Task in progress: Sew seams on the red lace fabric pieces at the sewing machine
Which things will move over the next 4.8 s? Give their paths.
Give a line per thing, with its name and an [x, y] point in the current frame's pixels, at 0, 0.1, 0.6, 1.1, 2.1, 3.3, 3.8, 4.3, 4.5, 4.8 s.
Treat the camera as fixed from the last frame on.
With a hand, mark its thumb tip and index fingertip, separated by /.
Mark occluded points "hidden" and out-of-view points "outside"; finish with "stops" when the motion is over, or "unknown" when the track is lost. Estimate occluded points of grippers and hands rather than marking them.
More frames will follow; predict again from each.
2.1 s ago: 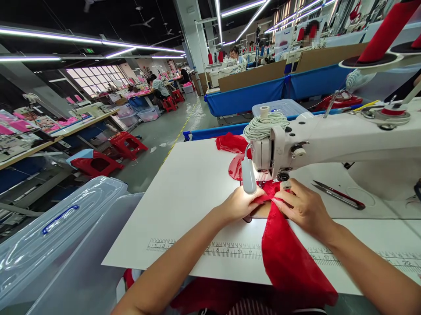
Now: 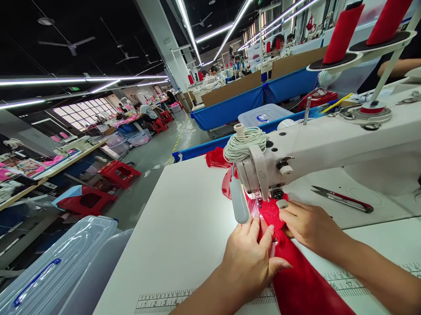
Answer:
left hand: [294, 269]/[272, 228] [292, 265]/[271, 227] [283, 249]/[266, 224] [291, 266]/[268, 221] [255, 220]/[259, 227] [266, 228]/[265, 230] [294, 261]/[269, 227] [292, 257]/[268, 221] [290, 253]/[266, 217] [292, 254]/[266, 212]
right hand: [289, 217]/[289, 229] [286, 217]/[289, 228] [286, 211]/[287, 224] [279, 216]/[279, 223] [276, 217]/[270, 213] [275, 217]/[271, 221] [280, 218]/[273, 223] [275, 215]/[273, 220] [273, 215]/[273, 219] [278, 214]/[268, 213]

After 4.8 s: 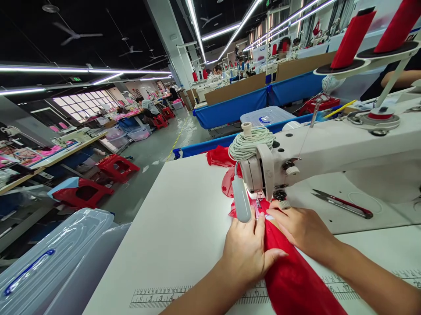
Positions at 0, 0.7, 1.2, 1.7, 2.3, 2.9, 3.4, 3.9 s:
red lace fabric panel: [291, 270] [290, 268] [290, 271] [289, 269] [288, 269] [267, 236] [263, 233] [263, 233]
sheer red fabric piece: [228, 183] [228, 183] [228, 183] [228, 183] [228, 183] [240, 192] [232, 174] [241, 182]
rounded red fabric piece: [218, 157] [218, 157] [218, 157] [218, 157] [218, 157] [218, 157] [214, 153] [211, 162]
left hand: [291, 255]/[266, 212] [292, 252]/[269, 212] [292, 254]/[267, 215] [275, 241]/[263, 215] [265, 233]/[263, 212] [237, 182]/[239, 169] [229, 158]/[223, 154] [225, 167]/[220, 162]
right hand: [278, 215]/[268, 214] [281, 220]/[269, 222] [281, 218]/[273, 225] [281, 216]/[277, 227] [279, 213]/[271, 220] [288, 204]/[271, 208] [277, 204]/[264, 198] [274, 207]/[272, 209]

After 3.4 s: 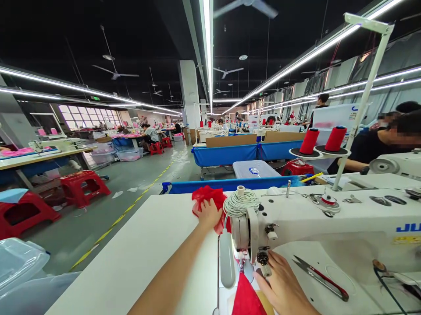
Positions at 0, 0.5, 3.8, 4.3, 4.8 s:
red lace fabric panel: [247, 297] [247, 297] [247, 297] [247, 297] outside
sheer red fabric piece: [220, 223] [228, 235] [212, 244] stops
rounded red fabric piece: [208, 199] [203, 207] [199, 206] stops
left hand: [220, 206]/[215, 200] [215, 214]/[211, 208] unknown
right hand: [263, 270]/[250, 260] [260, 273]/[258, 275] unknown

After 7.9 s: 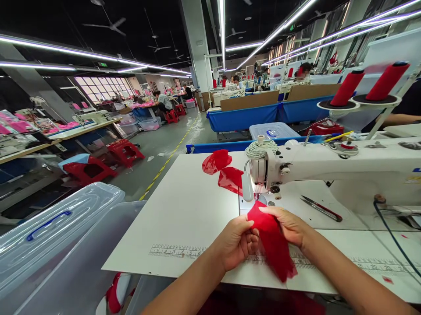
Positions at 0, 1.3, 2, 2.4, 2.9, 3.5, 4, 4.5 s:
red lace fabric panel: [271, 238] [282, 250] [281, 251] [279, 249] [281, 253] [273, 242] [275, 243] [279, 246]
left hand: [258, 223]/[256, 221] [256, 226]/[262, 227] [256, 226]/[262, 227] [256, 227]/[260, 227] [257, 226]/[264, 229] [250, 208]/[247, 210] [249, 203]/[248, 211] [258, 208]/[259, 211]

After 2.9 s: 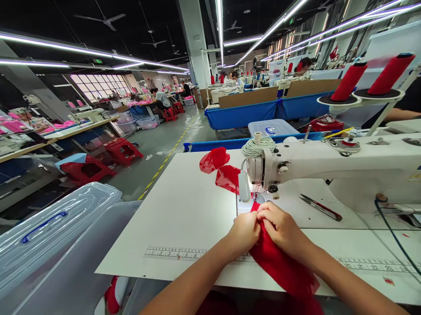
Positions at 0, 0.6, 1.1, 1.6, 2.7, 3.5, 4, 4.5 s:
red lace fabric panel: [280, 255] [272, 243] [273, 244] [278, 248] [278, 245] stops
left hand: [256, 228]/[262, 231] [248, 208]/[245, 210] [247, 203]/[246, 212] [257, 209]/[258, 211] [240, 212]/[248, 218] stops
right hand: [269, 217]/[265, 223] [271, 219]/[257, 216] [272, 218]/[260, 216] [269, 218]/[255, 211] [273, 217]/[260, 215] [272, 216]/[260, 213] [273, 214]/[262, 215] [268, 215]/[258, 211]

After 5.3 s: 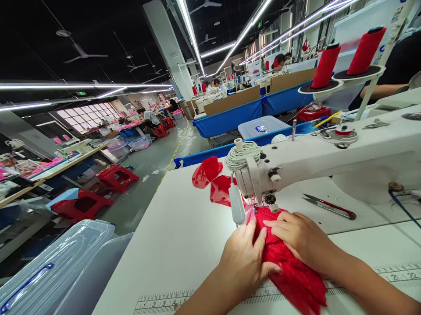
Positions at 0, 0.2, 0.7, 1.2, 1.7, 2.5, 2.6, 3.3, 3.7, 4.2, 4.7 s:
red lace fabric panel: [288, 261] [288, 261] [288, 258] [285, 253] [285, 256] [284, 255] [284, 256] [284, 253] [283, 252] [281, 250] [277, 248]
left hand: [286, 268]/[266, 232] [289, 272]/[266, 231] [287, 268]/[263, 226] [284, 258]/[261, 221] [280, 259]/[264, 237] [282, 264]/[264, 229] [282, 264]/[264, 228] [283, 266]/[267, 226] [282, 261]/[265, 225] [266, 259]/[260, 258] [256, 243]/[261, 254]
right hand: [285, 233]/[274, 239] [287, 233]/[275, 238] [281, 228]/[274, 235] [270, 229]/[267, 226] [277, 231]/[271, 237] [277, 229]/[273, 235] [276, 229]/[274, 236] [276, 227]/[277, 235] [275, 226]/[276, 235] [286, 225]/[267, 223] [305, 262]/[275, 237]

